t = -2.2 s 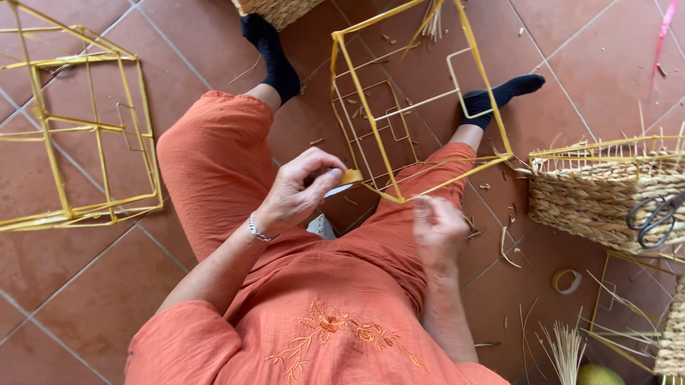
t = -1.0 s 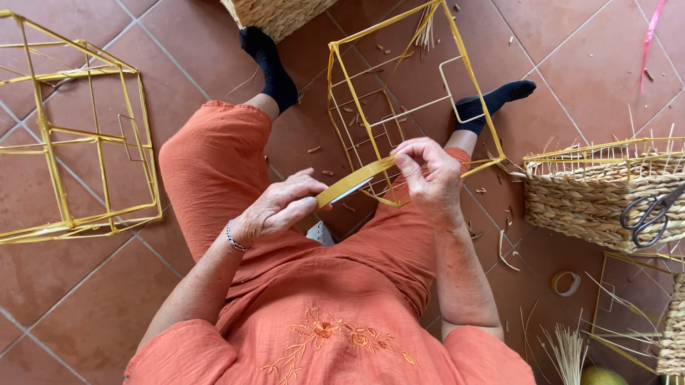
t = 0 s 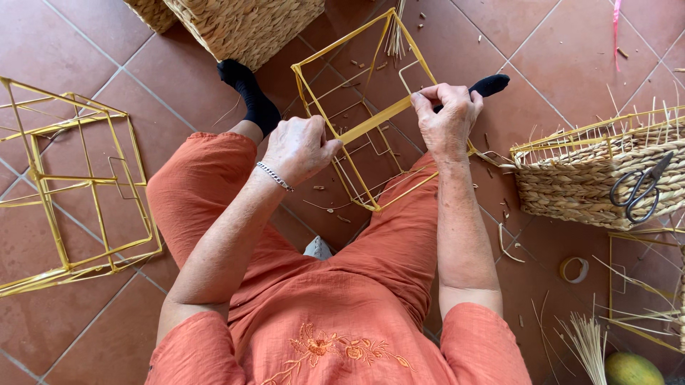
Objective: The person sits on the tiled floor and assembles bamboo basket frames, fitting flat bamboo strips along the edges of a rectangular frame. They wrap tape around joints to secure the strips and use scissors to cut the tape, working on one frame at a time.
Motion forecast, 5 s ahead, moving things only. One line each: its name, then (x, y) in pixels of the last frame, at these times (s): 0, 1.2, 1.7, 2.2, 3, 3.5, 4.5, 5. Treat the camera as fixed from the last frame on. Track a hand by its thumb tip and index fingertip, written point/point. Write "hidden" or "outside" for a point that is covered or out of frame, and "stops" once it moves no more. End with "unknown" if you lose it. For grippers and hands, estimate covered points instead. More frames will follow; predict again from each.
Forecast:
yellow rectangular basket frame: (375, 109) (372, 107) (375, 107) (373, 109) (369, 123) (372, 118) (371, 107) (374, 106)
roll of yellow tape: (319, 147) hidden hidden (327, 175) (324, 169) (332, 150) (321, 152) (324, 152)
black metal scissors: (642, 188) (642, 188) (642, 188) (642, 188) (644, 180) (633, 188) (362, 178) (356, 170)
left hand: (339, 142)/(319, 144) (344, 139)/(344, 138) (349, 135)/(340, 136) (351, 133)/(344, 138) (326, 156)/(329, 135) (326, 155)/(322, 136) (332, 144)/(331, 138) (337, 146)/(336, 142)
right hand: (414, 95)/(421, 101) (411, 93)/(415, 101) (359, 125)/(357, 120) (403, 103)/(407, 102) (627, 184)/(641, 178) (619, 190)/(635, 183) (383, 167)/(379, 192) (372, 157)/(368, 177)

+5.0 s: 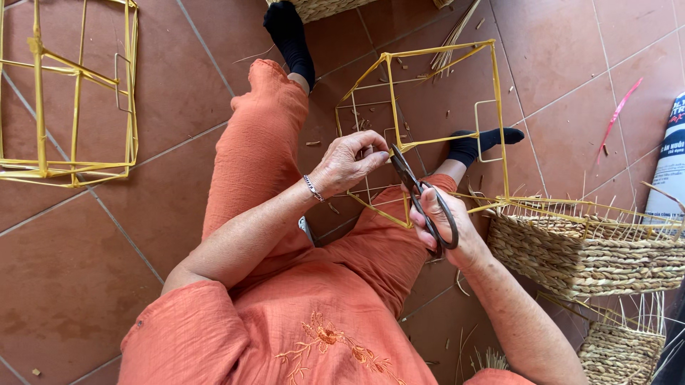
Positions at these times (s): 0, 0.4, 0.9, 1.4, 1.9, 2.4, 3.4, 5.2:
yellow rectangular basket frame: (426, 130) (424, 128) (422, 130) (422, 131) (424, 132) (424, 132) (424, 132) (409, 149)
roll of yellow tape: (369, 158) (368, 158) (367, 160) (367, 162) (367, 168) (362, 182) (377, 205) (371, 267)
black metal scissors: (422, 201) (417, 203) (416, 204) (417, 211) (415, 202) (418, 201) (458, 214) (603, 294)
left hand: (385, 157)/(384, 153) (385, 155)/(384, 153) (385, 156)/(382, 154) (381, 155)/(379, 154) (382, 157)/(378, 154) (370, 174)/(368, 174) (391, 183)/(391, 185) (377, 276)/(377, 269)
right hand: (430, 189)/(410, 202) (418, 191)/(411, 211) (418, 184)/(397, 190) (428, 195)/(402, 226) (423, 178)/(399, 203) (439, 191)/(399, 181) (483, 209)/(417, 187) (580, 285)/(616, 289)

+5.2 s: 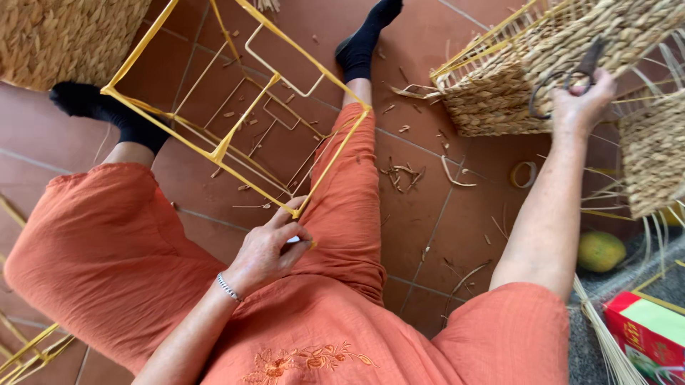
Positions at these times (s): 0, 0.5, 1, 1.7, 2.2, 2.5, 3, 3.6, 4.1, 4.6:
yellow rectangular basket frame: (246, 107) (259, 103) (248, 100) (252, 90) (234, 100) stops
roll of yellow tape: (293, 242) (260, 168) (184, 108) (171, 134) (274, 211) (278, 215) (291, 196) (285, 199) (282, 199) (236, 205)
black metal scissors: (570, 81) hidden hidden hidden hidden hidden (527, 99) stops
left hand: (305, 245)/(302, 239) (258, 168)/(252, 166) (147, 71)/(150, 74) (147, 97)/(150, 97) (268, 197)/(270, 190) (284, 209)/(282, 198) (287, 220)/(284, 202) (297, 174)/(294, 165) (293, 178)/(289, 167) (254, 192)/(254, 196)

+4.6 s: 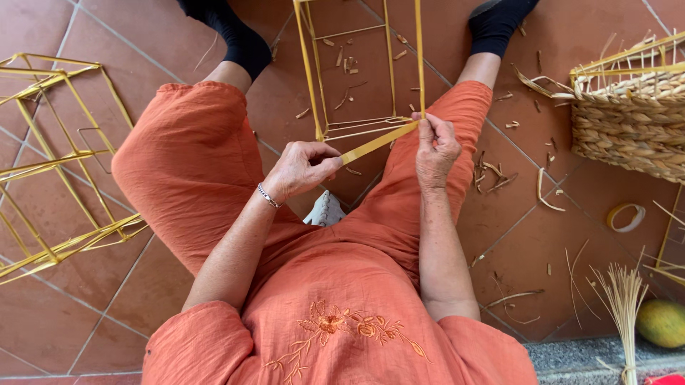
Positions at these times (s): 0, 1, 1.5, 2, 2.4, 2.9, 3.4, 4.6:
yellow rectangular basket frame: (361, 56) (359, 52) (359, 45) (350, 39) (356, 37) (356, 38) (345, 24) (359, 45)
roll of yellow tape: (319, 166) (279, 146) (277, 145) (299, 150) (303, 147) (304, 146) (286, 156) hidden
black metal scissors: outside outside outside outside outside outside outside (681, 161)
left hand: (341, 159)/(338, 162) (316, 146)/(327, 134) (325, 138)/(321, 135) (354, 142)/(351, 138) (360, 141)/(354, 138) (363, 138)/(355, 136) (348, 141)/(341, 139) (338, 140)/(334, 132)
right hand: (422, 120)/(420, 115) (419, 120)/(422, 114) (406, 127)/(413, 120) (434, 100)/(445, 90) (415, 95)/(411, 98) (402, 99)/(399, 99) (358, 121)/(361, 118) outside

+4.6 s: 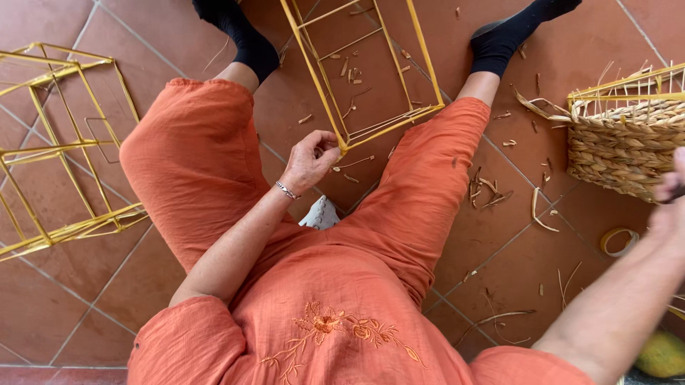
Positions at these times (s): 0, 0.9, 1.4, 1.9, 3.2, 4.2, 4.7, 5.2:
yellow rectangular basket frame: (362, 59) (354, 61) (354, 61) (354, 61) (354, 61) (354, 61) (347, 48) (344, 47)
roll of yellow tape: hidden hidden (320, 173) hidden (330, 175) (319, 169) (278, 154) (275, 161)
black metal scissors: (673, 194) (372, 192) (369, 189) (364, 185) (460, 200) (613, 196) outside outside
left hand: (337, 150)/(334, 142) (332, 155)/(330, 146) (334, 152)/(325, 152) (332, 157)/(329, 155) (335, 173)/(333, 171) (327, 171)/(325, 166) (318, 165)/(317, 163) (317, 167)/(314, 167)
right hand: outside (368, 199)/(369, 178) (363, 196)/(365, 173) (359, 190)/(359, 170) (450, 205)/(464, 181) unknown

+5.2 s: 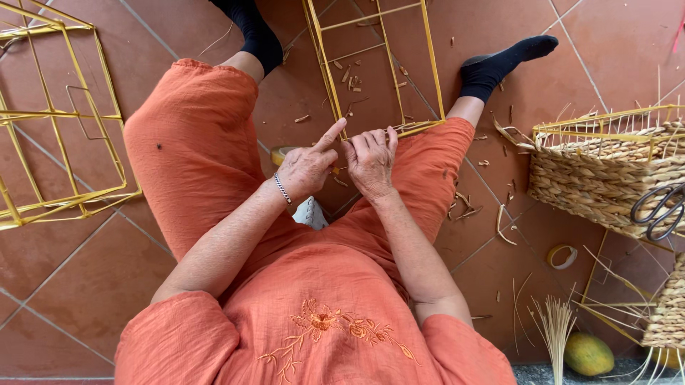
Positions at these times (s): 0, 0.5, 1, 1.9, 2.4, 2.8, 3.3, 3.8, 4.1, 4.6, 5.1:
yellow rectangular basket frame: (375, 59) (387, 60) (416, 115) (426, 97) (418, 116) (418, 116) (418, 116) (413, 114) (410, 108) (415, 101) (412, 99)
roll of yellow tape: (287, 157) (340, 201) (342, 206) (347, 154) (353, 214) (371, 230) (393, 228) (388, 218) (384, 218) (305, 203) (298, 162)
left hand: (327, 168)/(325, 167) (342, 186)/(346, 178) (351, 188)/(349, 184) (343, 104)/(339, 108) (355, 200)/(359, 195) (374, 228)/(386, 217) (368, 261)/(401, 215) (388, 244)/(404, 185) (377, 241)/(392, 187) (333, 208)/(329, 186) (326, 162)/(299, 152)
right hand: (344, 144)/(352, 144) (336, 144)/(351, 147) (355, 96)/(393, 75) (466, 162)/(452, 154) (455, 180)/(484, 167) (393, 224)/(401, 225) (440, 211)/(445, 216) (441, 190)/(445, 193) (438, 187)/(445, 188) (448, 180)/(465, 183) (447, 178)/(463, 184)

